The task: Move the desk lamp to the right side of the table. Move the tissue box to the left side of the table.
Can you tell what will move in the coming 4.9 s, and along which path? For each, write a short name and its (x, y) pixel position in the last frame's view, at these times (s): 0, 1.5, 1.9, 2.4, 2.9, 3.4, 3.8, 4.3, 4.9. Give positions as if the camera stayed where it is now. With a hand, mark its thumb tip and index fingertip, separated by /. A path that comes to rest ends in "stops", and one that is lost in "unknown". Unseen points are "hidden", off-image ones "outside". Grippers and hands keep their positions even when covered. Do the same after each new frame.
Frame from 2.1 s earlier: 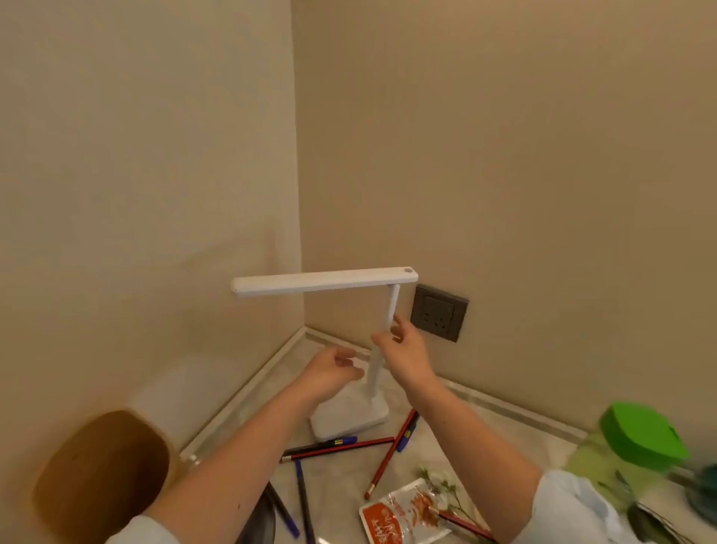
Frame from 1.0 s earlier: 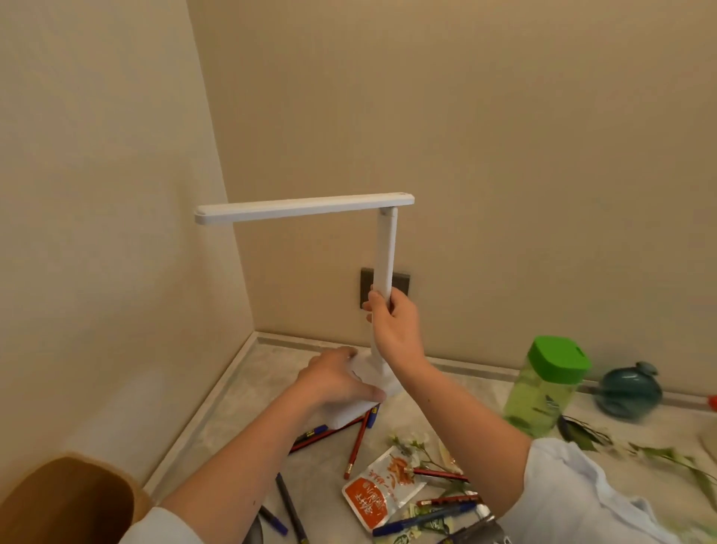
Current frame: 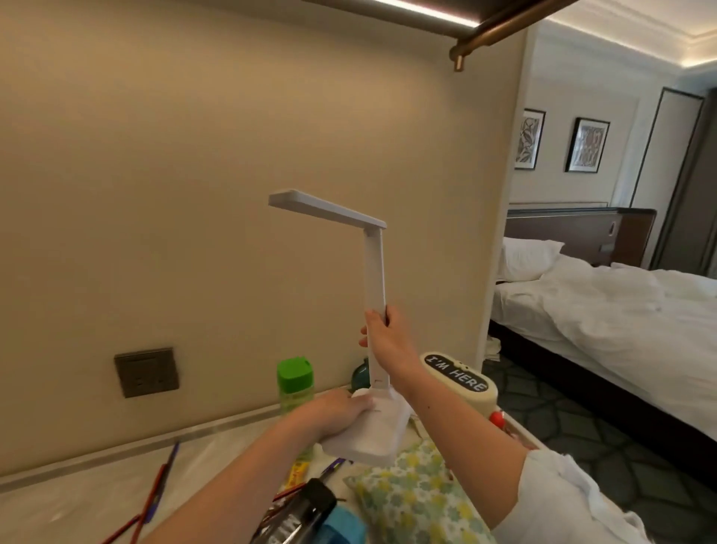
white desk lamp: (378, 314) (478, 296) (469, 301) (449, 311) (446, 321) (443, 321) (439, 323) (449, 323) (449, 323)
cream "I'M HERE" tissue box: (457, 384) (451, 405) (443, 411) (436, 418) (437, 420) (437, 420) (437, 420) (449, 405) (449, 396)
left hand: (373, 394)/(361, 410) (454, 353)/(452, 357) (446, 368)/(442, 371) (454, 383)/(433, 379) (453, 387)/(432, 372) (448, 390)/(428, 372) (446, 390)/(429, 371) (429, 358)/(424, 356) (410, 370)/(392, 360)
right hand: (370, 308)/(366, 317) (465, 293)/(464, 293) (455, 297)/(459, 301) (435, 309)/(435, 313) (432, 321)/(433, 324) (429, 324)/(428, 329) (432, 328)/(429, 331) (434, 356)/(443, 350) (433, 382)/(429, 381)

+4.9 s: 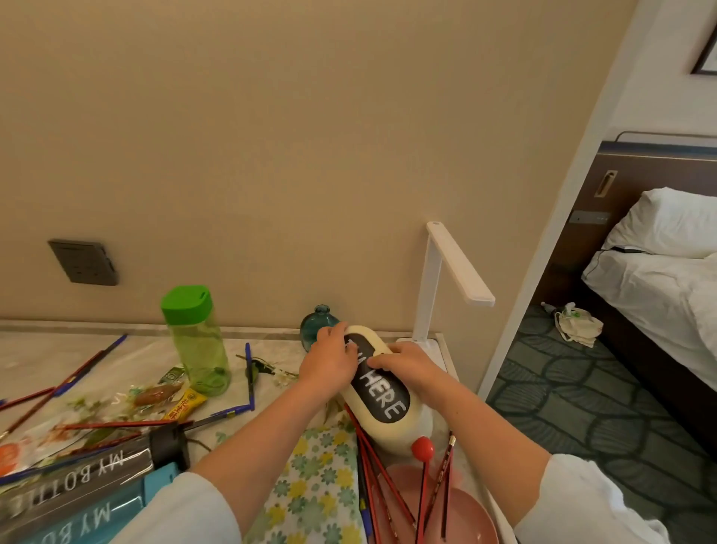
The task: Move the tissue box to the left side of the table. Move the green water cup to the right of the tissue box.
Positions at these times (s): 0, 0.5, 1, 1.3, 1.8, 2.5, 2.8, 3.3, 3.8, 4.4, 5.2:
cream "I'M HERE" tissue box: (383, 390) (302, 309) (95, 269) outside outside (18, 332) (51, 334) (89, 335) (79, 335) stops
green water cup: (198, 341) (198, 341) (198, 341) (198, 341) (198, 341) (198, 341) (198, 341) (198, 341) (198, 341) (198, 341) (182, 308)
left hand: (353, 339)/(343, 320) (229, 267)/(240, 264) outside outside outside outside outside (4, 330)/(22, 334) outside/(6, 324) (88, 293)/(92, 277) (197, 317)/(182, 285)
right hand: (368, 365)/(371, 361) (278, 313)/(287, 262) (62, 284)/(57, 219) outside outside outside (9, 348)/(10, 313) (48, 350)/(49, 315) (45, 337)/(51, 303) (95, 271)/(83, 254) (177, 276)/(184, 265)

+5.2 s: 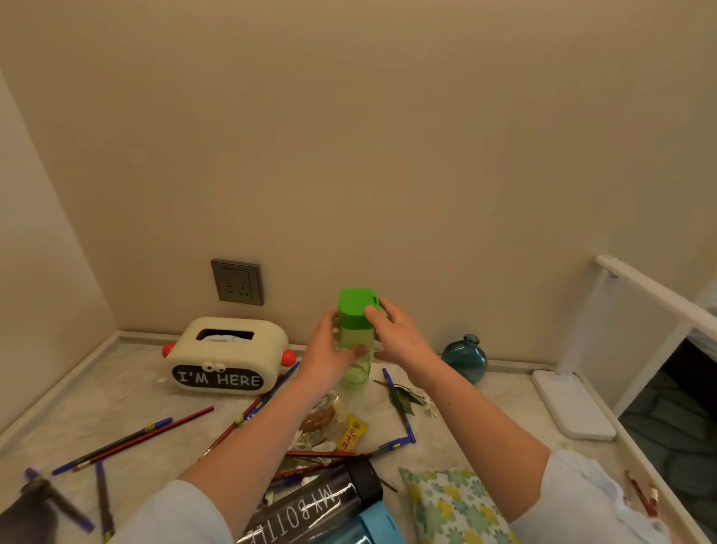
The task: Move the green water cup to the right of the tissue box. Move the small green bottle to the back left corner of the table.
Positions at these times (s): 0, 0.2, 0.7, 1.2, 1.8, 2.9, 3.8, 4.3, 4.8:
green water cup: (356, 337) (337, 324) (336, 335) stops
small round green glass bottle: (464, 360) (464, 360) (464, 360) (464, 360) (458, 364) (451, 361) (233, 350) (126, 323) (127, 339)
left hand: (371, 346)/(349, 312) (350, 331)/(334, 298) (345, 338)/(332, 308) (335, 320)/(330, 295) (447, 354)/(443, 331) (463, 369)/(441, 342) (223, 348)/(211, 326) (106, 320)/(90, 318) (113, 341)/(104, 339)
right hand: (368, 306)/(363, 294) (346, 295)/(344, 283) (341, 301)/(346, 295) (370, 312)/(379, 306) (465, 344)/(469, 328) (457, 340)/(457, 333) (210, 311)/(213, 320) (95, 296)/(107, 292) (103, 322)/(113, 314)

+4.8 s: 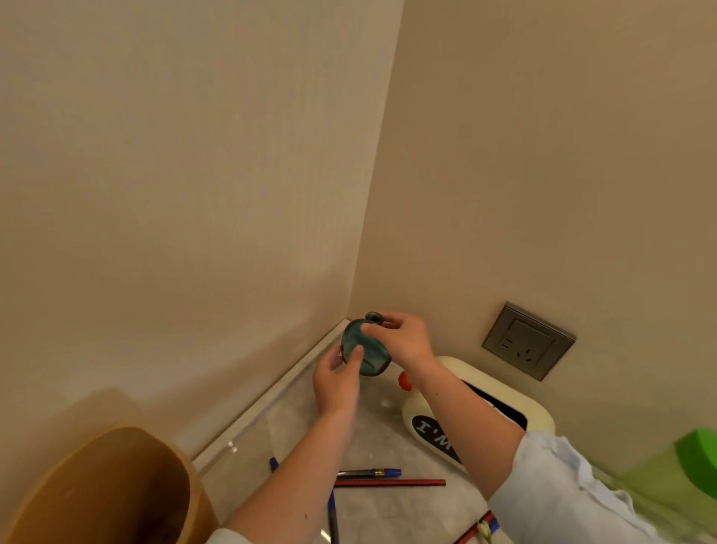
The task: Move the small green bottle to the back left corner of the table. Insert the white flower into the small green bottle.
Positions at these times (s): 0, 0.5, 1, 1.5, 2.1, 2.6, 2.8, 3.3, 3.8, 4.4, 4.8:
white flower sprig: outside outside outside outside outside outside outside outside (605, 466) (504, 292) (418, 211)
left hand: (360, 347)/(350, 338) (347, 349)/(341, 337) (345, 355)/(340, 340) (386, 388)/(386, 375) outside outside outside outside (561, 535)/(575, 520) (469, 412)/(466, 393) (395, 297)/(396, 286)
right hand: (361, 326)/(367, 317) (356, 321)/(362, 311) (354, 322)/(368, 306) (434, 382)/(429, 366) outside outside outside outside (636, 462)/(642, 466) (530, 275)/(522, 276) (430, 191)/(423, 193)

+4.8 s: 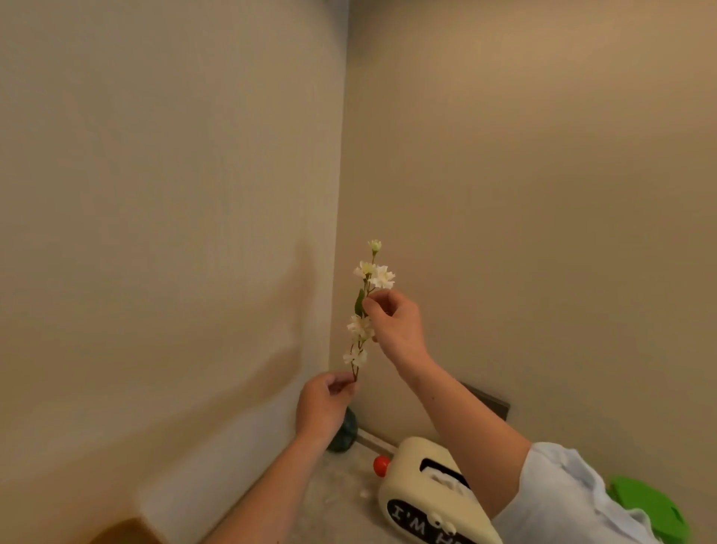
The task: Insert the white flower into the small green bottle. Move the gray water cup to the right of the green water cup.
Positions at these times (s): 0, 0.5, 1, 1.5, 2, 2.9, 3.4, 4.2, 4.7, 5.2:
white flower sprig: (365, 312) (345, 316) (347, 342) (348, 360) stops
left hand: (357, 383)/(357, 374) (349, 379)/(347, 370) (343, 392)/(345, 389) (334, 414)/(319, 387) (352, 439)/(343, 416) outside outside outside outside outside
right hand: (367, 299)/(362, 301) (345, 304)/(344, 309) (347, 332)/(344, 335) (349, 361)/(346, 355) (393, 416)/(386, 401) outside outside outside outside outside/(686, 543)

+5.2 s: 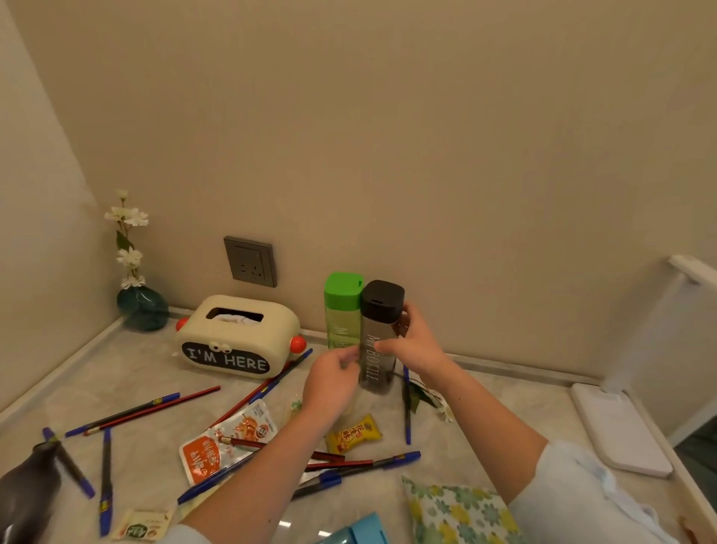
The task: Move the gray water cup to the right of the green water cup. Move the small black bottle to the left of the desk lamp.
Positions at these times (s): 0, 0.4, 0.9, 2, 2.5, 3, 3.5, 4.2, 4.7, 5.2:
small black glass bottle: (25, 494) (25, 494) (25, 494) (53, 503) (93, 470) (315, 417) (527, 393) (556, 370) (561, 368) (561, 369)
left hand: (356, 362)/(362, 344) (355, 364)/(361, 345) (281, 387)/(294, 380) outside (50, 490)/(35, 438) (308, 467)/(294, 404) (539, 416)/(507, 358) (541, 381)/(556, 346) (551, 382)/(566, 347) (552, 378)/(560, 348)
right hand: (373, 346)/(387, 305) (377, 360)/(396, 315) (326, 380)/(322, 363) (26, 495)/(33, 505) (39, 466)/(56, 474) (292, 423)/(298, 413) (535, 405)/(538, 383) (568, 381)/(575, 355) (571, 379)/(576, 353) (574, 383)/(580, 354)

